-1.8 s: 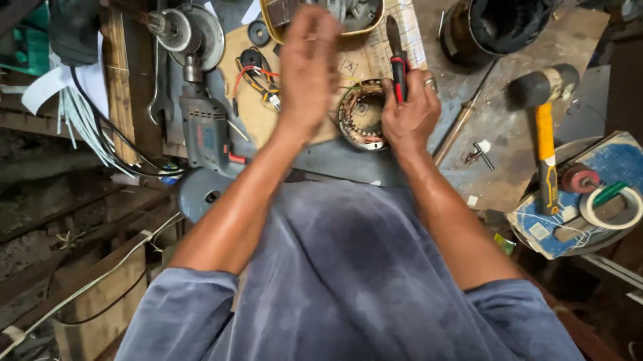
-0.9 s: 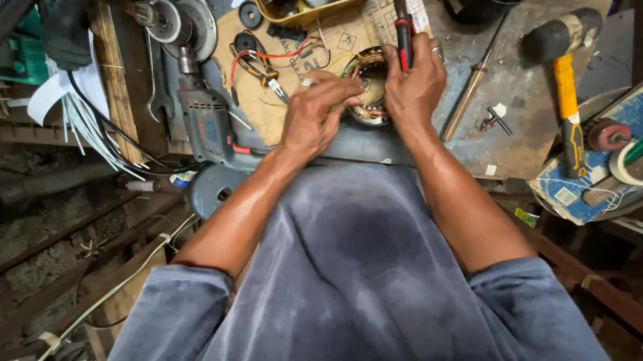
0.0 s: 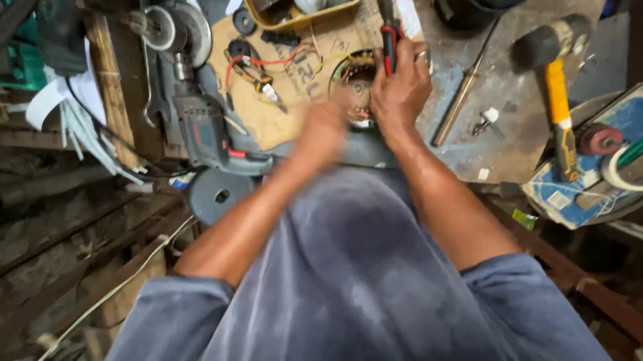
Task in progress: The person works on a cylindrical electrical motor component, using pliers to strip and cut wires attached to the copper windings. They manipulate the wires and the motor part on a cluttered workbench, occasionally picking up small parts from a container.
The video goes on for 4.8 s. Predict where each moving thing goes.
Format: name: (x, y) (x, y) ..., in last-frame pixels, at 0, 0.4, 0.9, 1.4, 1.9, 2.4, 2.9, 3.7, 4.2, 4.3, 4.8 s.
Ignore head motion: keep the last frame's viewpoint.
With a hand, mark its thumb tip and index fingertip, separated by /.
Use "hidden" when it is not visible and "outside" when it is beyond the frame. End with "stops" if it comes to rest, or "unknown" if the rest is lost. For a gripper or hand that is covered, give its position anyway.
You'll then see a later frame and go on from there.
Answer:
motor stator with copper windings: (360, 86) (375, 79) (348, 95) (365, 93) (365, 95) (368, 100) (367, 98) (366, 99) (365, 98) (366, 99) (365, 106)
red and black handled pliers: (389, 38) (421, 43) (378, 45) (418, 88) (387, 136) (383, 145) (379, 137) (370, 141) (372, 144) (371, 146) (393, 146)
left hand: (334, 100)/(346, 106) (375, 117)/(396, 93) (329, 108)/(312, 95) (295, 103)/(276, 82) (346, 118)/(343, 116) (344, 118)/(339, 117) (346, 113)/(341, 113) (339, 114)/(336, 115) (341, 115)/(336, 112) (340, 115)/(338, 112) (340, 122)/(335, 118)
right hand: (386, 58)/(400, 44) (398, 58)/(400, 37) (375, 70)/(385, 59) (402, 112)/(416, 121) (412, 156)/(415, 147) (397, 158)/(398, 150) (387, 155)/(397, 145) (381, 155)/(392, 157) (367, 164)/(380, 169) (366, 164)/(376, 175) (386, 158)/(391, 156)

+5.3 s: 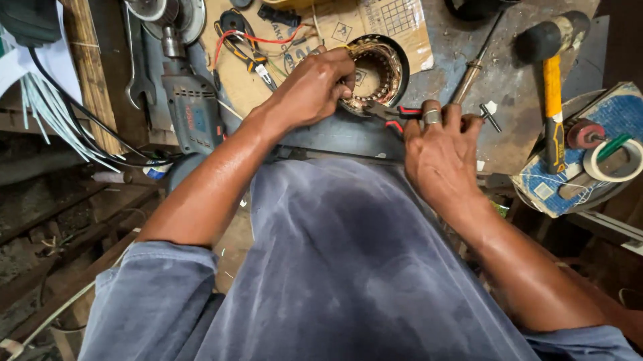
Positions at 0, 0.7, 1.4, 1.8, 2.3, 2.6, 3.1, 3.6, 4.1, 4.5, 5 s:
motor stator with copper windings: (374, 74) (373, 74) (355, 77) (348, 73) (362, 77) (364, 80) stops
red and black handled pliers: (396, 116) (387, 123) (409, 90) (404, 77) (377, 100) (386, 115) (389, 115) (382, 109) (379, 110) (390, 106) (387, 100)
right hand: (409, 135)/(417, 135) (398, 142)/(404, 142) (380, 99)/(407, 108) (373, 92)/(410, 97) (385, 129)/(420, 113) (389, 141)/(405, 136) (399, 125)/(413, 119) (390, 123)/(406, 100) (390, 125)/(400, 127) (398, 115)/(414, 85) (380, 115)/(399, 90)

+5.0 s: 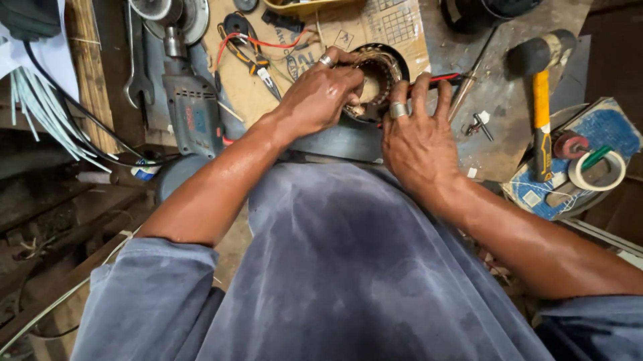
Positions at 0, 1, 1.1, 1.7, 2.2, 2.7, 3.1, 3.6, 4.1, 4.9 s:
motor stator with copper windings: (377, 82) (375, 79) (375, 81) (377, 78) (376, 82) (372, 81) (371, 82) (363, 81) (364, 81) (349, 79)
red and black handled pliers: (394, 106) (386, 109) (386, 111) (394, 113) (383, 115) (387, 139) (388, 105) (384, 92) (394, 103) (383, 93)
left hand: (352, 94)/(350, 96) (350, 95)/(349, 94) (351, 94)/(350, 94) (355, 95)/(352, 93) (347, 100)/(346, 96) (347, 102)/(342, 96) (342, 98)/(344, 95) (340, 101)/(336, 100) (339, 100)/(336, 97) (331, 99)/(329, 96)
right hand: (387, 120)/(405, 97) (386, 124)/(398, 111) (387, 125)/(397, 114) (401, 129)/(410, 127) (389, 128)/(399, 116) (392, 141)/(401, 135) (416, 119)/(406, 111) (411, 92)/(399, 86) (403, 119)/(416, 135) (381, 95)/(399, 111)

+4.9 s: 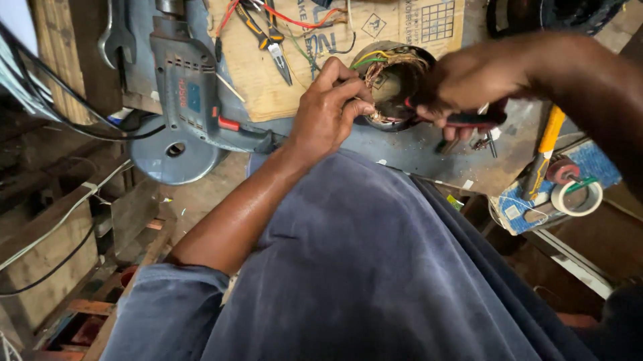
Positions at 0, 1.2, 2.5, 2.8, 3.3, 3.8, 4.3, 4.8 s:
motor stator with copper windings: (392, 85) (406, 103) (402, 90) (407, 88) (412, 93) (405, 89) (404, 91) (405, 96)
red and black handled pliers: (427, 110) (470, 160) (402, 108) (423, 118) (445, 136) (448, 76) (455, 23) (434, 139)
left hand: (368, 107)/(368, 104) (370, 96)/(368, 97) (360, 54)/(356, 66) (318, 7)/(313, 11) (393, 69)/(392, 46) (390, 58)/(380, 47) (365, 86)/(360, 87) (374, 87)/(366, 80)
right hand: (425, 113)/(440, 134) (453, 176)/(455, 174) (416, 125)/(420, 127) (416, 139)/(433, 135) (433, 158)/(440, 155) (430, 100)/(445, 100) (433, 65)/(459, 53) (399, 162)/(430, 143)

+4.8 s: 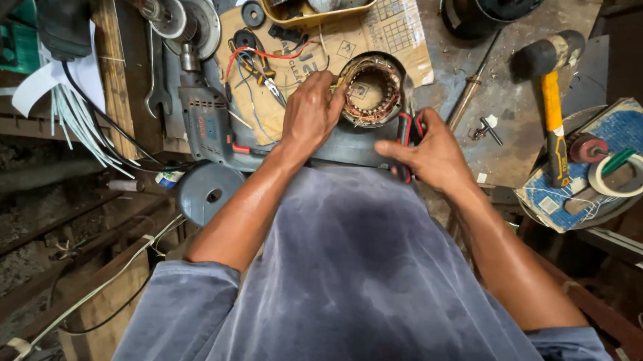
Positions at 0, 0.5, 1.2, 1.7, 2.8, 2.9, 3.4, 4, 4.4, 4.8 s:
motor stator with copper windings: (372, 90) (369, 88) (370, 88) (371, 86) (363, 91) (363, 93) (360, 92) (361, 92) (357, 91) (364, 88)
red and black handled pliers: (407, 122) (373, 119) (363, 118) (364, 116) (374, 107) (374, 108) (374, 104) (375, 104) (376, 99) (380, 113)
right hand: (378, 147)/(407, 129) (382, 113)/(379, 141) (367, 106)/(365, 137) (365, 105)/(372, 131) (373, 99)/(384, 127) (373, 100)/(385, 127) (377, 99)/(386, 128) (378, 99)/(389, 127) (372, 81)/(386, 117) (371, 104)/(381, 124)

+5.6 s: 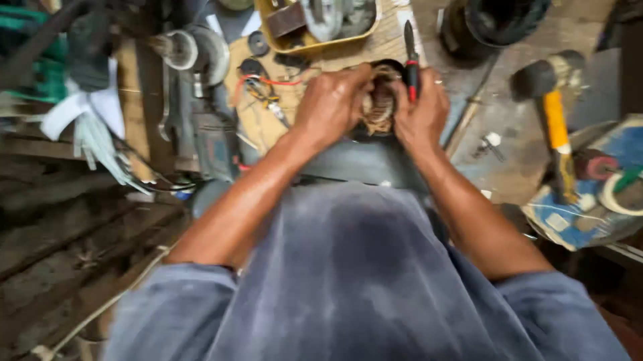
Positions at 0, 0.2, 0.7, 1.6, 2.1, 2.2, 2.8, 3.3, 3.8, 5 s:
motor stator with copper windings: (380, 100) (365, 100) (354, 98) (350, 101) (345, 101) (345, 99) (347, 99) (346, 100) (342, 96) (353, 106)
red and black handled pliers: (412, 68) (398, 67) (381, 59) (371, 111) (350, 123) (350, 121) (347, 125) (346, 123) (348, 114) (353, 127)
left hand: (362, 93)/(362, 87) (344, 100)/(354, 88) (326, 68)/(324, 70) (339, 112)/(319, 93) (321, 104)/(314, 101) (320, 103)/(313, 101) (320, 104)/(312, 104) (316, 100)/(311, 100) (320, 101)/(312, 102) (316, 92)/(310, 91)
right hand: (397, 86)/(414, 80) (382, 86)/(401, 80) (375, 80)/(394, 62) (362, 119)/(366, 130) (354, 120)/(360, 141) (353, 118)/(358, 140) (351, 116)/(359, 140) (349, 120)/(354, 142) (345, 103)/(355, 124) (363, 119)/(354, 144)

